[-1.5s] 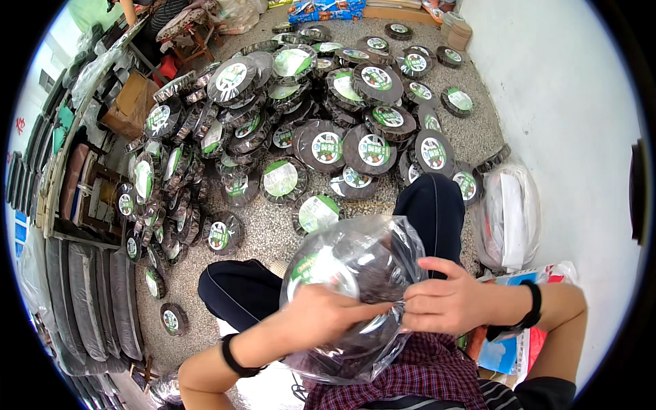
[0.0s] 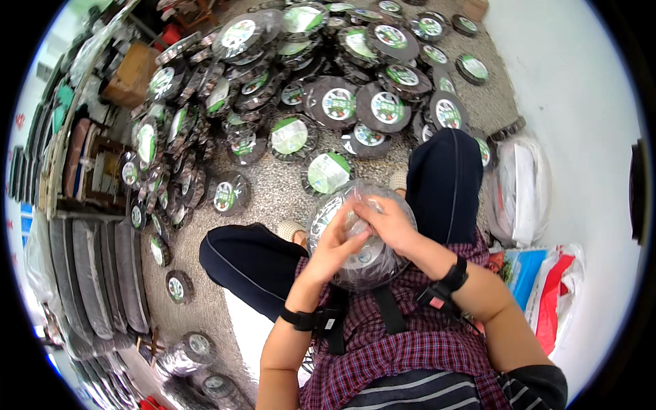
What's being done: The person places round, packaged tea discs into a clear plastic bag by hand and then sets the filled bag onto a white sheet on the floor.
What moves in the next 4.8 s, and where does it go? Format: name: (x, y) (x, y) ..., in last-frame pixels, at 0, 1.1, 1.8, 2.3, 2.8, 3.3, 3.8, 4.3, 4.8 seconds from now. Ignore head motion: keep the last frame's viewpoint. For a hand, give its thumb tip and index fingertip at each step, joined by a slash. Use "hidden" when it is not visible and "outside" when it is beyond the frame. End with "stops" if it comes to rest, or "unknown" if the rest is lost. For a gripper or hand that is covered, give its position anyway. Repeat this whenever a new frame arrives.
clear plastic bag filled with tea discs: (361, 236) (321, 241) (337, 244) (337, 239) (342, 240) (304, 230) (200, 391) stops
left hand: (364, 234)/(358, 205) (324, 235)/(327, 236) (333, 251)/(334, 248) (332, 250)/(326, 241) (338, 272)/(332, 272) (225, 276)/(216, 271) (268, 368)/(268, 361) (303, 300)/(307, 301) (335, 285)/(340, 286)
right hand: (353, 216)/(350, 222) (340, 235)/(328, 204) (354, 228)/(359, 217) (352, 262)/(346, 255) (330, 227)/(335, 221) (349, 157)/(344, 149) (418, 107)/(413, 99) (449, 193)/(450, 194) (392, 165)/(393, 167)

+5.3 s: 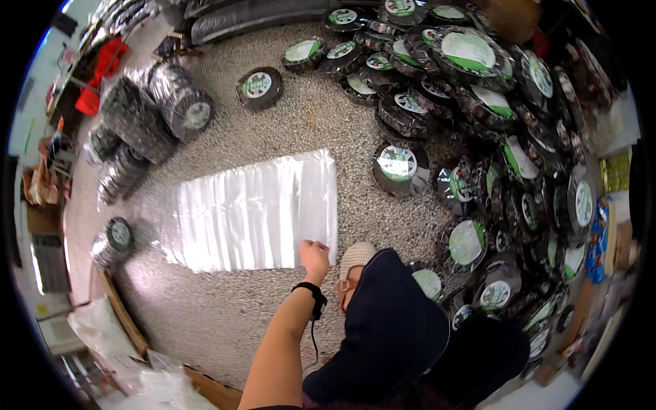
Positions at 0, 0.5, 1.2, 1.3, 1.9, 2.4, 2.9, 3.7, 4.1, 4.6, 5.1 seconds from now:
clear plastic bag: (261, 213) (260, 212) (517, 329) (522, 323) (511, 337) (484, 277) (494, 318) (501, 401) (472, 380) (482, 324) (506, 308)
stack of wrapped tea discs: hidden hidden (596, 205) (596, 205) (596, 205) (588, 202) (579, 153) (456, 310) (452, 354) (524, 290) (548, 266)
stack of wrapped tea discs: (425, 283) (425, 283) (425, 283) (425, 283) (425, 283) (425, 283) (425, 283) (425, 283) (425, 283) (407, 287) (462, 241)
left hand: (327, 248)/(322, 248) (290, 233)/(291, 235) (459, 372)/(455, 375) (469, 392)/(478, 359) (470, 315)/(464, 323) (475, 299)/(472, 281) (476, 320)/(475, 326) outside (482, 373)/(479, 376) (487, 355)/(485, 358) (501, 332)/(502, 335)
right hand: (434, 348)/(432, 347) (445, 358)/(443, 357) (519, 365)/(515, 365) (498, 372)/(495, 368) (550, 334)/(555, 322) (573, 252)/(588, 237) (597, 172)/(594, 172) (455, 311)/(468, 293) (437, 369)/(428, 357) (412, 286)/(424, 285) (470, 252)/(460, 251)

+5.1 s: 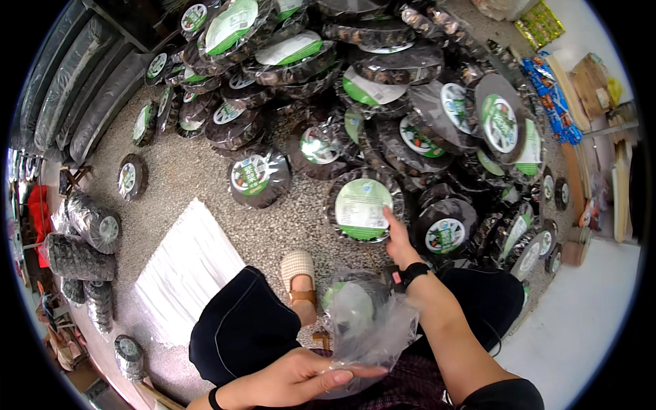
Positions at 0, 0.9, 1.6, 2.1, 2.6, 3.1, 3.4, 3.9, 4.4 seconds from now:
clear plastic bag: (369, 328) (357, 347) (362, 370) (408, 391) (431, 385) (453, 360) (430, 359) (408, 367) (434, 353)
stack of wrapped tea discs: (365, 207) (405, 334) (558, 368) (354, 330) (431, 360) (446, 336) (431, 349) hidden hidden
stack of wrapped tea discs: (527, 257) (527, 257) (527, 257) (527, 257) (528, 261) (512, 213) (556, 238) (370, 325) (405, 334)
left hand: (348, 372)/(378, 361) (250, 298)/(274, 292) (296, 369)/(324, 351) (367, 403)/(394, 379) (407, 406)/(418, 369) (419, 384)/(439, 358) (378, 369)/(405, 338) (332, 393)/(360, 357) (359, 370)/(385, 329)
right hand: (387, 209)/(380, 209) (415, 371)/(434, 353) (511, 392)/(539, 362) (342, 335)/(343, 324) (536, 280)/(542, 286) (529, 239)/(523, 231) (566, 288)/(556, 267) (387, 360)/(383, 344) (448, 342)/(446, 314)

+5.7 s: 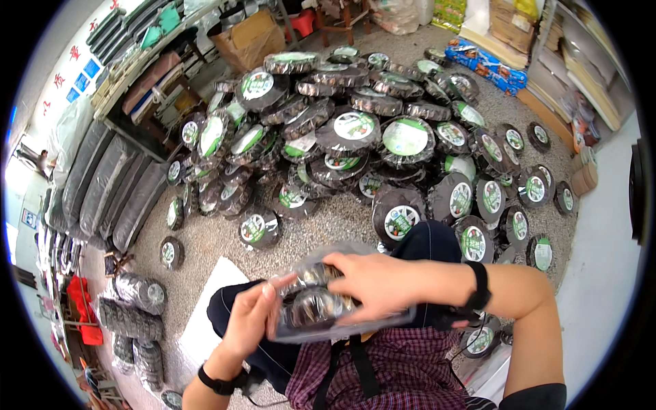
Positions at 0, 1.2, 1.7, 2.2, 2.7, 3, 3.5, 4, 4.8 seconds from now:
clear plastic bag: (338, 295) (324, 269) (305, 313) (331, 362) (347, 324) (336, 352) (328, 324) (331, 328) (343, 327)
stack of wrapped tea discs: (320, 297) (326, 268) hidden hidden hidden hidden hidden hidden hidden
stack of wrapped tea discs: (406, 140) (404, 140) (298, 358) (319, 382) (332, 339) (319, 360) (306, 338) (312, 340) (336, 343)
left hand: (270, 285)/(292, 278) (281, 286)/(295, 282) (241, 305)/(260, 293) (290, 335)/(299, 310) (292, 327)/(311, 318) (340, 348)/(369, 338) (337, 347)/(338, 347) (326, 325)/(330, 314) (342, 322)/(345, 306)
right hand: (348, 305)/(344, 287) (433, 142)/(444, 139) (395, 356)/(378, 325) (394, 374)/(377, 342) (397, 327)/(390, 286) (401, 358)/(403, 355) (365, 290)/(363, 301) (354, 287)/(347, 301) (322, 317)/(323, 313)

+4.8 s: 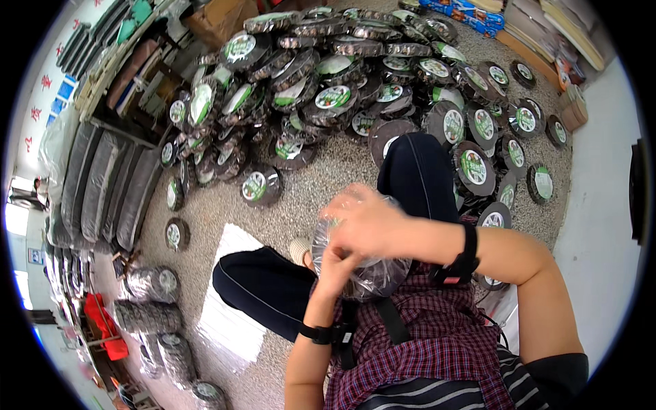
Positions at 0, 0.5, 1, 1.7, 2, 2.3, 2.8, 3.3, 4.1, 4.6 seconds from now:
clear plastic bag: (361, 251) (352, 241) (344, 254) (342, 247) (337, 249) (328, 247) (345, 255) (135, 342) (150, 369) (150, 369)
clear plastic bag: hidden hidden hidden hidden hidden hidden hidden hidden (244, 288) (219, 233)
stack of wrapped tea discs: (359, 246) (350, 235) (346, 247) (356, 242) (350, 241) (342, 236) (352, 245) hidden hidden hidden
left hand: (359, 247)/(359, 230) (349, 249)/(349, 246) (334, 266)/(326, 266) (331, 255)/(331, 251) (333, 263)/(329, 262) (316, 247)/(310, 245) (338, 255)/(346, 241) outside (284, 256)/(284, 260) (219, 223)/(224, 219)
right hand: (338, 241)/(338, 239) (360, 269)/(368, 259) (344, 256)/(351, 249) (338, 256)/(337, 249) (351, 265)/(343, 248) (333, 246)/(320, 227) (351, 224)/(346, 209) (384, 176)/(379, 173) (417, 190)/(414, 188) (366, 200)/(363, 191)

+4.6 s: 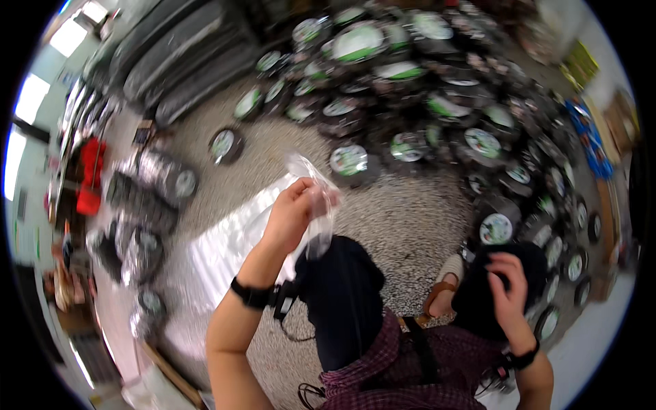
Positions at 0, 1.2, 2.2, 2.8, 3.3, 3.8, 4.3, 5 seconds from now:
clear plastic bag: (313, 205) (437, 292) (516, 260) (493, 265) (470, 269) (487, 267) (483, 263) (467, 224)
stack of wrapped tea discs: hidden (546, 290) hidden (571, 340) hidden (475, 254) (446, 259) (506, 118)
stack of wrapped tea discs: hidden (498, 225) (498, 225) (498, 225) (498, 225) (498, 225) (498, 225) (486, 172)
left hand: (322, 195)/(329, 193) (401, 262)/(416, 284) (511, 259)/(506, 263) (470, 281)/(478, 297) (460, 236)/(468, 243) (510, 268)/(515, 265) (518, 261)/(525, 269) (465, 210)/(473, 224)
right hand: (490, 280)/(494, 272) (527, 298)/(508, 305) (573, 281)/(589, 273) (482, 349)/(497, 311) (576, 292)/(593, 260) (466, 255)/(470, 234) (450, 262)/(449, 251) (508, 175)/(498, 179)

